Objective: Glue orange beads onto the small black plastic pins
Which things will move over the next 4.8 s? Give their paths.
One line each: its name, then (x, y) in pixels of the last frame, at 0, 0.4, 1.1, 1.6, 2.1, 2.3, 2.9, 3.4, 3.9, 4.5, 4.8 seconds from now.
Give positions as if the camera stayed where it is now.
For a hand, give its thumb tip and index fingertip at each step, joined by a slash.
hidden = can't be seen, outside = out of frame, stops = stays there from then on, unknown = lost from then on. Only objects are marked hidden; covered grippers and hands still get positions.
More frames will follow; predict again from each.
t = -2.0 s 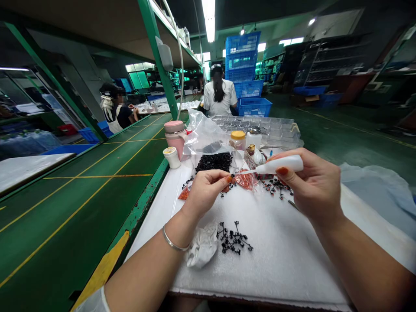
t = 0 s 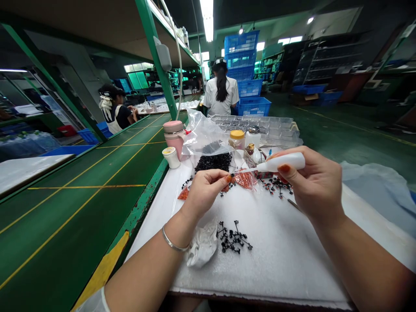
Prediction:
white glue bottle: (283, 162) (281, 163) (292, 155) (268, 169) (210, 188) (212, 191) (231, 168) (254, 168) (253, 170) stops
small black plastic pin: (232, 175) (232, 176) (230, 173) (183, 148) (158, 143) (158, 144) (186, 152) (230, 175) stops
left hand: (235, 177)/(234, 182) (235, 177)/(235, 181) (234, 175)/(233, 181) (187, 154)/(188, 152) (162, 148)/(163, 146) (160, 149)/(161, 147) (187, 154)/(190, 155) (231, 177)/(232, 181) (231, 179)/(236, 183) (228, 179)/(235, 183) (228, 179)/(234, 182)
right hand: (274, 164)/(273, 160) (273, 165)/(272, 162) (298, 149)/(286, 153) (251, 173)/(256, 169) (209, 191)/(208, 196) (214, 193)/(210, 196) (216, 173)/(220, 178) (235, 173)/(235, 178) (233, 173)/(234, 179) stops

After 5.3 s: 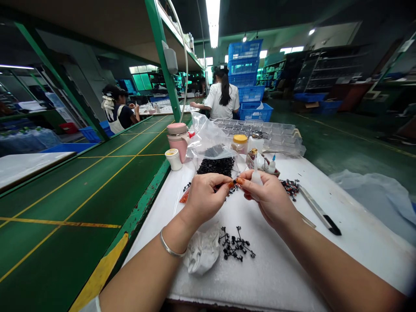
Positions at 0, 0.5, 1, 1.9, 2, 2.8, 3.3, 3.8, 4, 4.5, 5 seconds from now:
white glue bottle: (256, 177) (259, 179) (258, 184) (261, 185) (262, 185) (261, 184) (259, 186) (263, 181) (262, 181) (261, 183) (297, 159)
left hand: (231, 183)/(238, 188) (231, 183)/(236, 188) (230, 183)/(235, 186) (237, 181)/(241, 183) (238, 182)/(242, 184) (240, 184)/(239, 190) (240, 183)/(241, 188) (239, 181)/(238, 186) (239, 181)/(238, 187) (238, 183)/(238, 188) (236, 179)/(236, 183)
right hand: (237, 178)/(238, 182) (239, 177)/(237, 181) (238, 180)/(236, 181) (237, 183)/(236, 179) (237, 182)/(236, 179) (236, 181)/(236, 182) (238, 181)/(238, 185) (241, 176)/(239, 182) (241, 177)/(238, 183) (240, 179)/(237, 184) (274, 155)/(272, 156)

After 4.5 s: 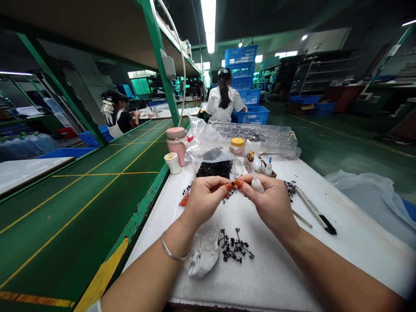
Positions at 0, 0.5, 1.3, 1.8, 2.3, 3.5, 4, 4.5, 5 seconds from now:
white glue bottle: (257, 185) (291, 162) (313, 162) (303, 166) (324, 156) (259, 185) (258, 187) stops
thin metal needle tool: hidden (264, 154) (264, 165) (260, 169) (277, 154) hidden hidden hidden hidden
right hand: (237, 181)/(235, 186) (269, 158)/(268, 159) (285, 155)/(284, 156) (276, 159)/(274, 161) (296, 147)/(294, 151) (237, 184)/(237, 185) stops

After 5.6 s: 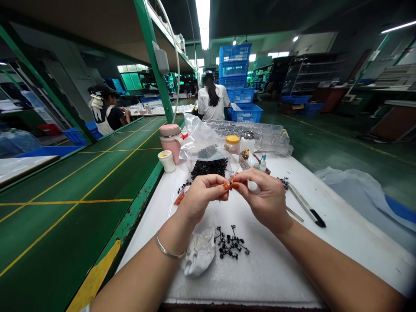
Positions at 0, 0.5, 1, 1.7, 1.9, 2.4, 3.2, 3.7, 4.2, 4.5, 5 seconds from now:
white glue bottle: (253, 185) (266, 176) (300, 159) (252, 175) (253, 175) (252, 175) (250, 181) (251, 181) (249, 183) (251, 180) (252, 179)
small black plastic pin: hidden hidden hidden hidden (235, 231) (239, 212) (232, 187) stops
left hand: (234, 184)/(232, 187) (228, 178)/(231, 178) (232, 187)/(231, 190) (230, 225)/(239, 232) (228, 222)/(237, 231) (236, 210)/(236, 214) (235, 193)/(234, 182) (231, 186)/(231, 184) (234, 185)/(232, 189) (236, 188)/(235, 187) (232, 188)/(234, 184)
right hand: (233, 183)/(232, 183) (253, 185)/(257, 189) (284, 163)/(283, 166) (240, 179)/(238, 182) (241, 177)/(239, 181) (239, 179)/(238, 182) (235, 184)/(233, 184) (234, 183)/(233, 184) (232, 185)/(232, 184) (234, 183)/(233, 184) (235, 182)/(234, 182)

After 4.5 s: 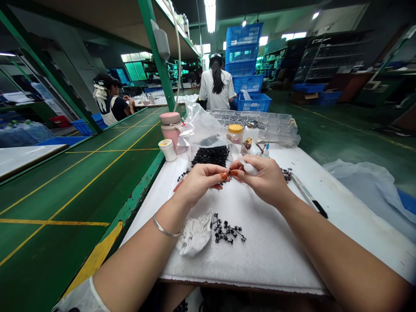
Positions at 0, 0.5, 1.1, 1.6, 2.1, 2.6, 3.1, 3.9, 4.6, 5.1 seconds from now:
white glue bottle: (250, 168) (251, 167) (252, 168) (260, 155) (283, 145) (272, 150) stops
small black plastic pin: (229, 175) (231, 174) (229, 174) (224, 168) stops
left hand: (233, 175)/(233, 175) (229, 176)/(232, 172) (231, 173)/(229, 175) (227, 169)/(225, 170) stops
right hand: (232, 171)/(231, 172) (233, 169)/(232, 170) (232, 169)/(234, 170) (256, 148)/(247, 141) (271, 146)/(272, 145) (262, 151)/(261, 149) stops

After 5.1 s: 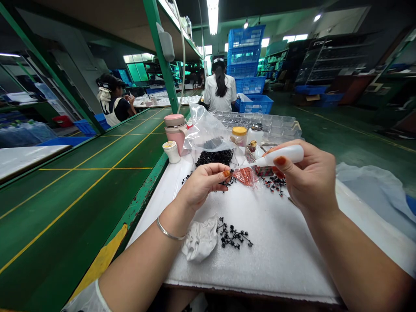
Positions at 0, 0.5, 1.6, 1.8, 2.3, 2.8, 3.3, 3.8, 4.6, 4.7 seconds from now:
white glue bottle: (282, 156) (288, 153) (258, 177) (257, 177) (257, 175) (269, 168) (251, 199) (276, 167) (282, 152) (284, 151)
small black plastic pin: (231, 171) (231, 170) (226, 170) (229, 170) (226, 170) (224, 169) (219, 163) (223, 167) (228, 171) (228, 171)
right hand: (270, 158)/(271, 155) (283, 151)/(279, 152) (254, 185)/(251, 181) (249, 183)/(247, 176) (260, 184)/(254, 179) (264, 175)/(262, 176) (252, 208)/(252, 209) (262, 174)/(261, 176) (270, 153)/(265, 147) (271, 151)/(267, 150)

